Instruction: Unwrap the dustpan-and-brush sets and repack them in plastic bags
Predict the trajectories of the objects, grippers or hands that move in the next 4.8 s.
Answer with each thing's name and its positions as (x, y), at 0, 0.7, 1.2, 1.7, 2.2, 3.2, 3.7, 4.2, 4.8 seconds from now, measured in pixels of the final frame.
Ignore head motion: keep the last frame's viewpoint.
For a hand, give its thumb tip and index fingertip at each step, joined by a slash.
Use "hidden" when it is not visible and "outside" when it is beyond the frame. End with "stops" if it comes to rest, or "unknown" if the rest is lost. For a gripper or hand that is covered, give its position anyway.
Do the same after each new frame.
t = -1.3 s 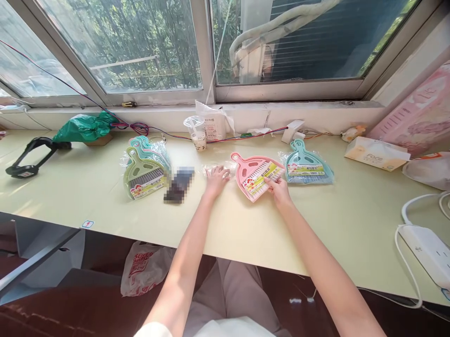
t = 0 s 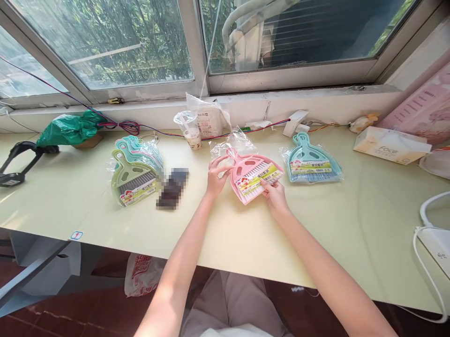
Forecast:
pink dustpan-and-brush set: (253, 176) (253, 171) (254, 169) (257, 167) (253, 166) (252, 169) (240, 171) (246, 175) (249, 166)
clear plastic bag: (232, 150) (241, 160) (248, 166) (253, 163) (252, 163) (251, 170) (240, 172) (245, 177) (248, 172)
left hand: (233, 169)/(235, 167) (246, 179)/(245, 164) (250, 180)/(257, 172) (256, 182)/(249, 164) (256, 183)/(248, 163) (244, 174)/(241, 168) (227, 170)/(229, 167) (234, 173)/(238, 172) (243, 185)/(235, 161)
right hand: (259, 179)/(262, 175) (261, 177)/(264, 174) (263, 176)/(266, 173) (273, 172)/(269, 173) (264, 172)/(265, 171) (269, 169)/(264, 173) (264, 179)/(258, 180) (266, 179)/(262, 182) (269, 172)/(276, 156)

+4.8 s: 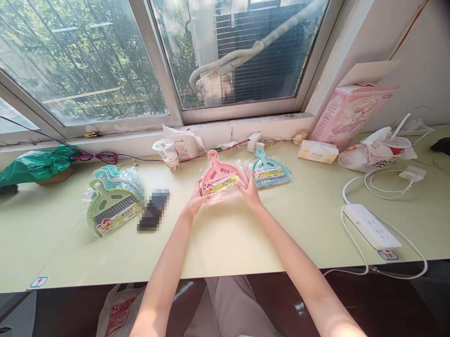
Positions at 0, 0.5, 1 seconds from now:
pink dustpan-and-brush set: (220, 179) (226, 176) (244, 171)
clear plastic bag: (220, 184) (226, 181) (244, 178)
left hand: (216, 194)/(209, 177) (228, 207)/(212, 171) unknown
right hand: (237, 182)/(240, 169) (243, 179)/(241, 173) (262, 180)/(265, 174)

